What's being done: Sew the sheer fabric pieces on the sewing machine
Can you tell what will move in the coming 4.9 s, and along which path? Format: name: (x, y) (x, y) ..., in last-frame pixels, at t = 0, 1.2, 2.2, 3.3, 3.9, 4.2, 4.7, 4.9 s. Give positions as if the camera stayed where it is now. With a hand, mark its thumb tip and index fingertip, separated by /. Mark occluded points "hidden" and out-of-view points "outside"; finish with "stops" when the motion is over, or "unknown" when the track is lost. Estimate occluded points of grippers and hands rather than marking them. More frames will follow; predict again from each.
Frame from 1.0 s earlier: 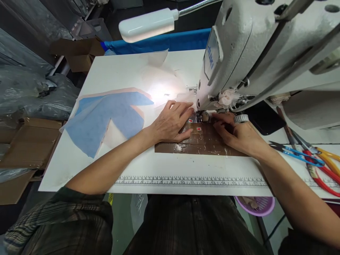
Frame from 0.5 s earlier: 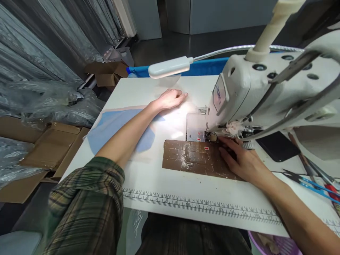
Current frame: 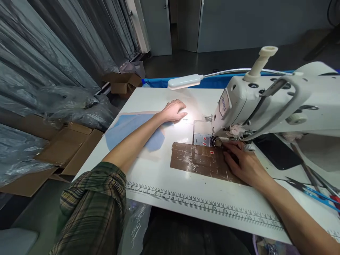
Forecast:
sheer pale pink fabric piece: (127, 127) (127, 127) (142, 130) (199, 159) (211, 162) (212, 159) (215, 162) (218, 164)
left hand: (185, 115)/(185, 110) (160, 105)/(159, 100) (130, 131)/(132, 131) (182, 143)/(184, 133) (200, 181)/(207, 161) (196, 171)/(201, 145) (205, 202)/(215, 166) (206, 196)/(215, 162)
right hand: (226, 153)/(220, 144) (225, 154)/(219, 145) (227, 154)/(224, 146) (225, 149)/(227, 153) (229, 157)/(235, 164) (230, 154)/(236, 161) (227, 156)/(229, 161) (223, 157)/(224, 161)

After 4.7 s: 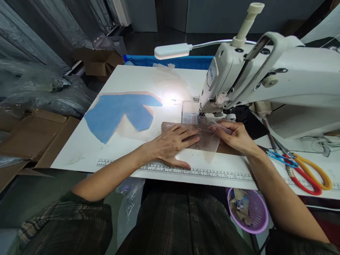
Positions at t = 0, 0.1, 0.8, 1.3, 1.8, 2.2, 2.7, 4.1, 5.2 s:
sheer pale pink fabric piece: (201, 140) (202, 141) (182, 140) (181, 139) (180, 139) (180, 139) (181, 139) (184, 139) (186, 136)
left hand: (191, 171)/(201, 141) (192, 166)/(200, 137) (180, 132)/(177, 116) (177, 128)/(172, 113) (180, 165)/(186, 156) (180, 160)/(182, 160) (186, 162)/(187, 162) (193, 132)/(191, 126) (195, 130)/(197, 120)
right hand: (211, 129)/(212, 135) (208, 130)/(208, 136) (192, 132)/(187, 129) (197, 135)/(190, 131) (198, 135)/(190, 129) (199, 135)/(190, 129) (200, 135)/(191, 129) (204, 141)/(193, 139) (204, 137)/(196, 133)

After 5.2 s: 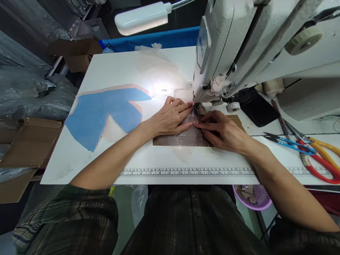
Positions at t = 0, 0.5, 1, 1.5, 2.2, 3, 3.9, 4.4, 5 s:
sheer pale pink fabric piece: (183, 130) (185, 130) (185, 123) (184, 119) (187, 122) (184, 123) (186, 119) (185, 117) (185, 112)
left hand: (191, 124)/(194, 111) (193, 125)/(193, 112) (191, 131)/(193, 123) (190, 117)/(189, 109) (187, 145)/(185, 142) (188, 147)/(189, 137) (190, 146)/(192, 147) (191, 146)/(192, 147) (190, 140)/(194, 142)
right hand: (202, 132)/(192, 127) (203, 132)/(193, 127) (202, 130)/(193, 123) (204, 129)/(193, 123) (209, 123)/(199, 119) (193, 143)/(192, 145) (204, 126)/(194, 120) (204, 129)/(193, 125) (202, 128)/(194, 121)

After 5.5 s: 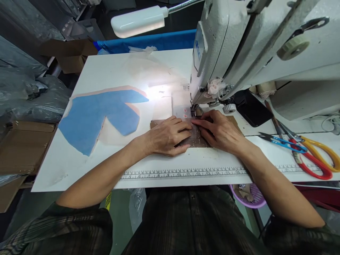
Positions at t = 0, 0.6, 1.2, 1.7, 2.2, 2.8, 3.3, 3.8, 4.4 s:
sheer pale pink fabric piece: (182, 112) (181, 108) (180, 103) (178, 99) (175, 94) (168, 85) (162, 72) (156, 73) (162, 72)
left hand: (189, 145)/(190, 138) (188, 142)/(190, 130) (187, 137)/(191, 125) (186, 134)/(190, 120) (186, 133)/(190, 116) (183, 93)/(178, 97) (168, 77)/(171, 76) (154, 78)/(156, 75) (156, 74)/(156, 73)
right hand: (200, 129)/(191, 122) (200, 130)/(191, 123) (200, 130)/(192, 124) (200, 128)/(192, 121) (211, 109)/(205, 116) (207, 122)/(204, 119) (207, 123)/(202, 115) (208, 121)/(202, 115) (207, 119)/(203, 115)

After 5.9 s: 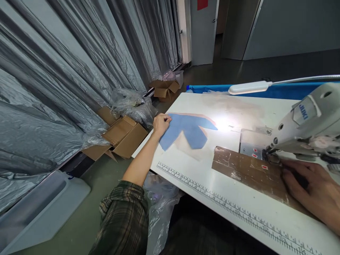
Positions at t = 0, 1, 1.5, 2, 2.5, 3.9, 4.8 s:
sheer pale pink fabric piece: (180, 130) (189, 133) (221, 169) (262, 176) (261, 170) (244, 184) (242, 169)
left hand: (170, 119)/(171, 119) (191, 132)/(191, 133) (231, 167)/(248, 157) (256, 171)/(253, 165) (248, 144)/(235, 144) (239, 153)/(243, 157) (231, 155)/(227, 140)

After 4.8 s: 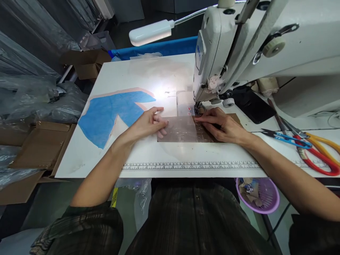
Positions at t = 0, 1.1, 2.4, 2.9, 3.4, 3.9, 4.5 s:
sheer pale pink fabric piece: (182, 132) (179, 133) (185, 131) (185, 128) (186, 129) (187, 128) (187, 123)
left hand: (170, 124)/(165, 110) (176, 154)/(179, 153) (190, 123)/(192, 118) (191, 123)/(195, 112) (191, 122)/(196, 112) (192, 121)/(195, 111) (193, 130)/(193, 123)
right hand: (205, 125)/(193, 121) (201, 128)/(191, 124) (204, 134)/(193, 132) (204, 129)/(193, 127) (204, 129)/(193, 126) (204, 130)/(194, 126) (204, 129)/(194, 122)

